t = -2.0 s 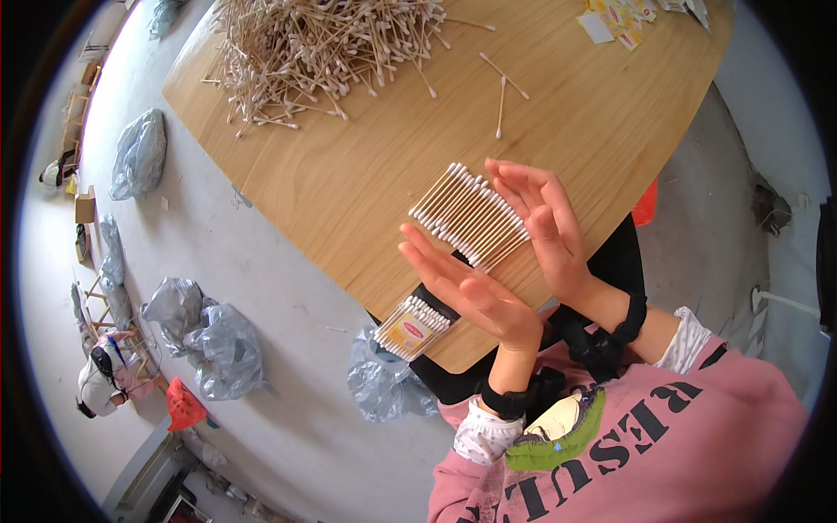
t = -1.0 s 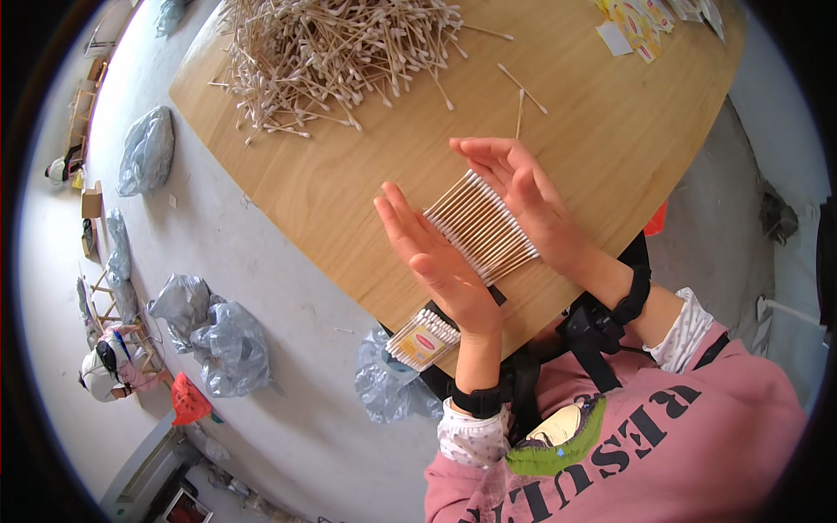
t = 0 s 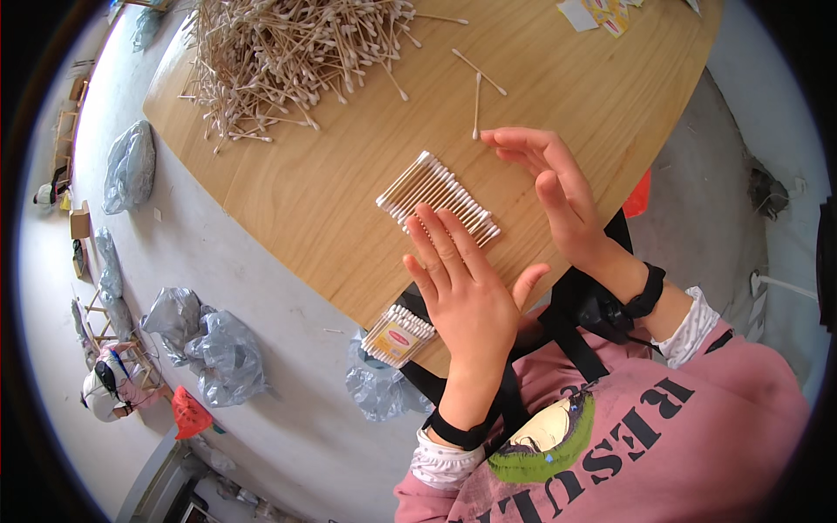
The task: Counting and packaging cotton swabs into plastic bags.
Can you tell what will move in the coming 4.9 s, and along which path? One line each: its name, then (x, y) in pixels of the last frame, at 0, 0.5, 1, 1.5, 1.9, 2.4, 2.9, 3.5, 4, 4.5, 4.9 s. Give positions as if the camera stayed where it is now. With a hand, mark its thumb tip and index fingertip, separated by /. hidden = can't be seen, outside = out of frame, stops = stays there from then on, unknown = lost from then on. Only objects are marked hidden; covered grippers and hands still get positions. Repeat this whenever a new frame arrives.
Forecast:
row of cotton swabs: (439, 211) (434, 205) (430, 205) (430, 208) (444, 206) (449, 211) (441, 215) (442, 221) (445, 225) (461, 219) (468, 221)
right hand: (541, 177)/(499, 131) (522, 197)/(509, 170) (521, 180)/(469, 142) (471, 129)/(415, 116) (518, 132)/(463, 103) (515, 143)/(458, 112) (482, 117)/(417, 118) (516, 221)/(460, 163) (481, 157)/(430, 131) (427, 209)/(423, 199) (427, 201)/(424, 190)

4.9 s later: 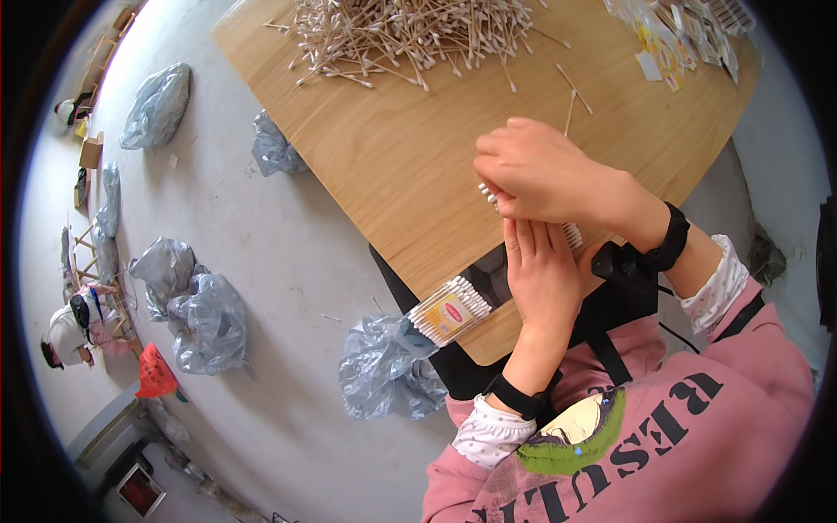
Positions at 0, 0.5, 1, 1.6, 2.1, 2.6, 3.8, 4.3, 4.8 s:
single cotton swab: hidden (576, 336) (553, 514) (649, 414) (595, 336) (552, 353) (561, 344) (563, 338) (572, 333)
left hand: (593, 240)/(536, 201) (497, 302)/(473, 254) outside unknown
right hand: (503, 191)/(504, 180) (574, 331)/(574, 292) (533, 512)/(540, 509) (630, 429)/(626, 417) (588, 352)/(582, 344) (567, 344)/(564, 343) (579, 334)/(578, 332) (584, 330)/(585, 330) (590, 327)/(593, 327)

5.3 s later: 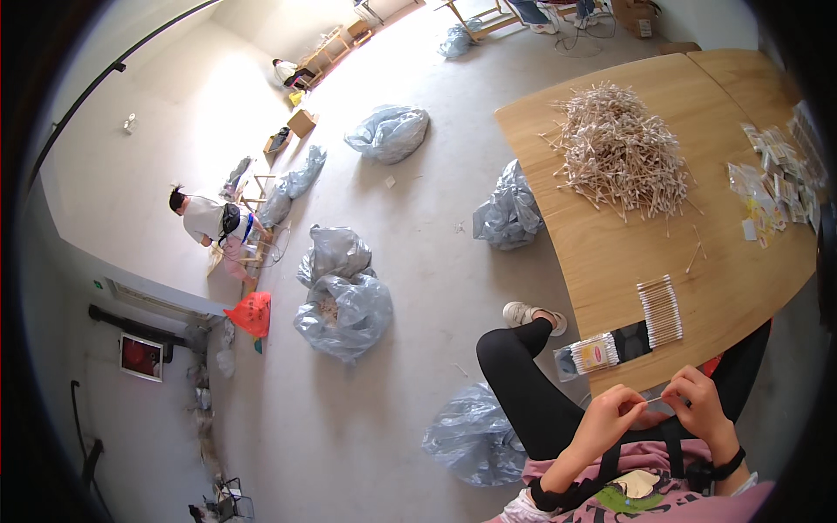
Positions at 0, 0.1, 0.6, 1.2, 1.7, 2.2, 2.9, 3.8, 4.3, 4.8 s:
single cotton swab: (654, 399) (654, 401) (652, 402) (653, 401) (653, 400) (647, 414) (645, 427) (645, 419) (655, 422) (652, 415)
left hand: (643, 404)/(639, 401) (643, 405)/(640, 403) (642, 409)/(638, 408) (641, 408)/(636, 408) (642, 406)/(638, 405) (637, 423)/(634, 420) (634, 433)/(629, 434) (631, 425)/(626, 423) (641, 430)/(640, 431) (642, 423)/(636, 425)
right hand: (667, 398)/(670, 395) (667, 398)/(670, 396) (666, 399)/(669, 397) (666, 398)/(668, 396) (668, 398)/(670, 395) (661, 411)/(664, 407) (658, 425)/(660, 423) (662, 415)/(666, 411) (670, 417)/(671, 414) (669, 412)/(671, 409)

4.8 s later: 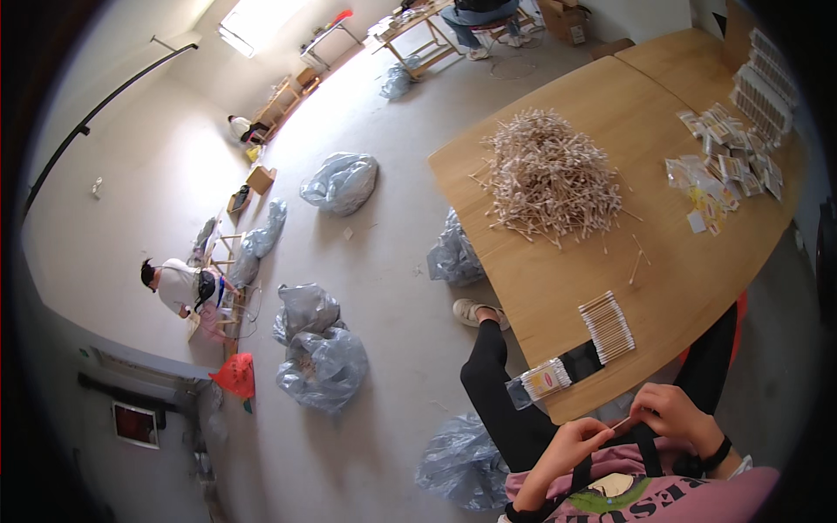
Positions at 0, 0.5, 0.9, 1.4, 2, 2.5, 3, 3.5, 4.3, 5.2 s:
row of cotton swabs: (607, 327) (607, 327) (607, 327) (607, 327) (607, 327) (607, 327) (607, 327) (607, 320) (604, 307) (613, 319)
single cotton swab: (620, 422) (621, 423) (620, 421) (620, 424) (621, 425) (614, 373) (609, 366) hidden hidden hidden
left hand: (610, 432)/(607, 434) (612, 431)/(606, 434) (609, 432)/(605, 433) (610, 432)/(605, 435) (612, 434)/(610, 436) (563, 381)/(557, 370) (566, 370)/(555, 351) (589, 353)/(571, 333) (552, 299)/(554, 279) (621, 335)/(573, 307)
right hand: (636, 418)/(638, 415) (636, 420)/(638, 416) (636, 417)/(637, 414) (636, 418)/(636, 416) (637, 417)/(636, 415) (632, 370)/(638, 365) (628, 362)/(631, 357) (634, 331)/(630, 312) (626, 268)/(603, 266) (667, 305)/(642, 289)

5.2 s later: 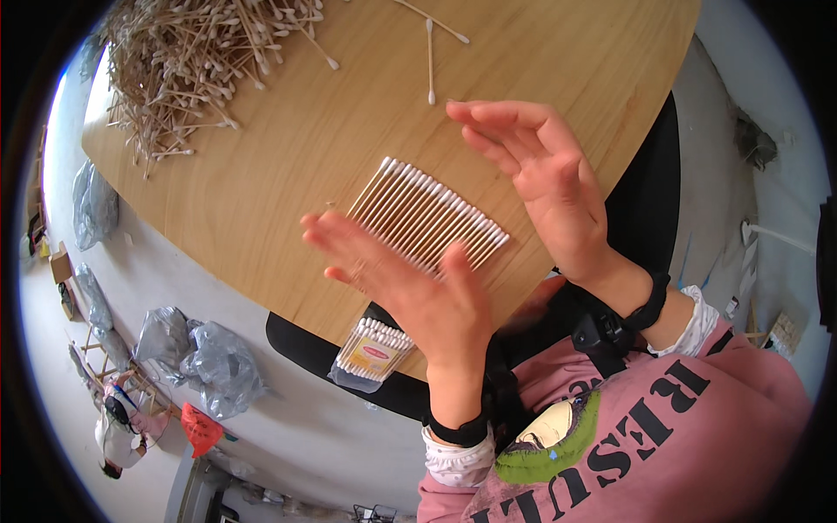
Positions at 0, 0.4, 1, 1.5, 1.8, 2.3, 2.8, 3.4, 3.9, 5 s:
row of cotton swabs: (426, 222) (407, 238) (417, 243) (420, 221) (420, 214) (419, 212) (423, 213) (423, 214) (425, 217) (426, 220)
left hand: (465, 235)/(328, 220) (327, 329)/(283, 261) (301, 314)/(277, 222) (550, 281)/(430, 250) (546, 258)/(431, 222) stops
right hand: (579, 167)/(472, 105) (511, 184)/(419, 136) (486, 135)/(385, 123) (559, 166)/(543, 150) (519, 219)/(520, 232) (515, 221)/(516, 237) (507, 206)/(508, 221) (509, 202)/(500, 220) (514, 190)/(493, 211) (499, 188)/(481, 199)

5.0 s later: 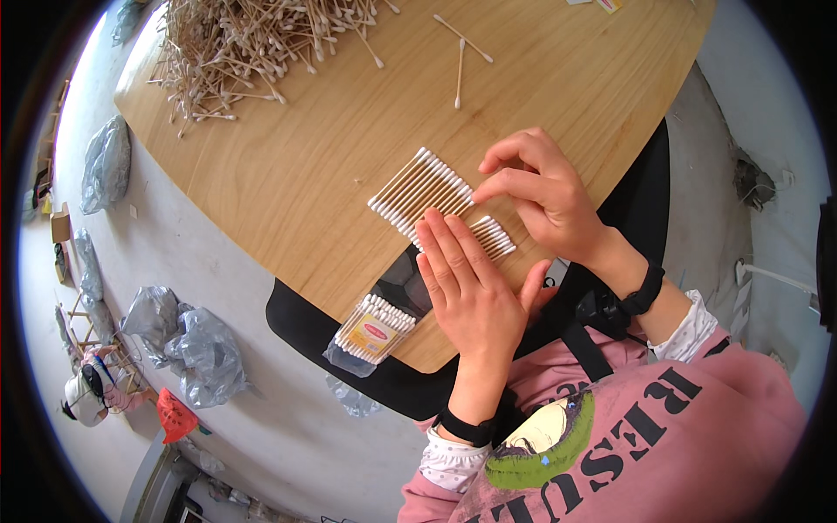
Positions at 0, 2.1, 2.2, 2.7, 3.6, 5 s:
row of cotton swabs: (438, 213) (467, 239) (470, 242) (454, 261) (456, 218) (433, 250)
small group of cotton swabs: hidden (396, 172) (399, 169) (399, 171) (382, 124) (393, 124)
right hand: (506, 190)/(489, 197) (482, 174)/(459, 168) (491, 167)/(464, 152) (466, 228)/(445, 174) (410, 145)/(375, 109) (420, 209)/(374, 167)

